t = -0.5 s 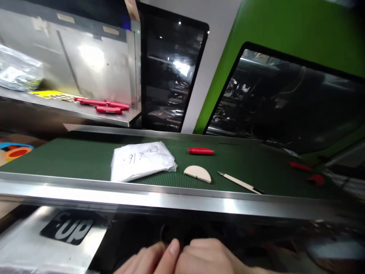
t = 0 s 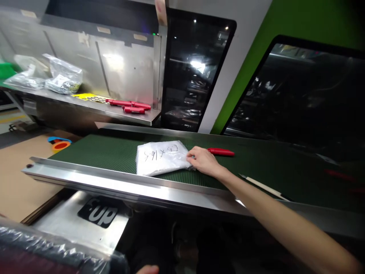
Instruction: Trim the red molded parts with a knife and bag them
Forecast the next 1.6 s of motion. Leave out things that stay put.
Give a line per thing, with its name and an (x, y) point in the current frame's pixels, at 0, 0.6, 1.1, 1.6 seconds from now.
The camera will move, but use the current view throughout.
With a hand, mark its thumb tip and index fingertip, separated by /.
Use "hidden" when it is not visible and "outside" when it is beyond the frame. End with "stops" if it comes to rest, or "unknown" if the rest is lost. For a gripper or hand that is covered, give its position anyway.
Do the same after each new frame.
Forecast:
red molded plastic handle: hidden (173, 248) (180, 254) (216, 254)
small clear plastic bag: (190, 161) (187, 240) (199, 246) (186, 243)
right hand: (185, 156)/(188, 155) (190, 229)/(199, 254) (206, 245)/(209, 244) outside/(238, 262)

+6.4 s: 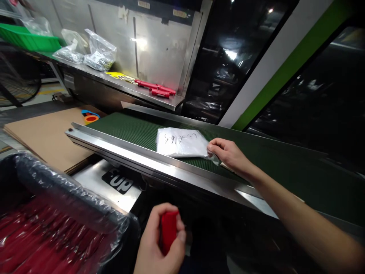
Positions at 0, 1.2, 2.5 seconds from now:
red molded plastic handle: (169, 230) (180, 224) (200, 232)
small clear plastic bag: (212, 155) (206, 213) (184, 212)
left hand: (185, 223)/(176, 211) (186, 228)/(183, 211) (177, 236)/(178, 236)
right hand: (206, 146)/(209, 154) (204, 233)/(200, 221) (216, 254)/(211, 246)

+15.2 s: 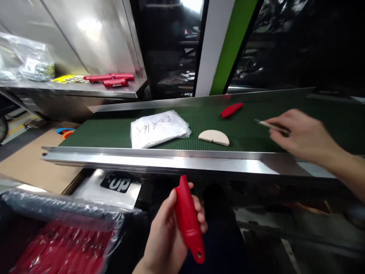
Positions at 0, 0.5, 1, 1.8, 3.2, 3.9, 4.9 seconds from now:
red molded plastic handle: (189, 219) (194, 235) (195, 238) (195, 242) (187, 234) (190, 235) (192, 245)
cream-handled trimming knife: (275, 127) (215, 194) (205, 200) (205, 207) (223, 206) (236, 200) (227, 211)
left hand: (177, 189)/(194, 185) (189, 206)/(197, 204) (187, 211)/(203, 212) (187, 213)/(202, 217) (205, 228)/(193, 217) (204, 238)/(204, 231) (192, 229)/(202, 230)
right hand: (269, 130)/(264, 126) (225, 203)/(210, 193) (220, 208)/(205, 198) (222, 216)/(206, 205) (225, 218)/(203, 206) (231, 209)/(212, 197) (229, 229)/(211, 218)

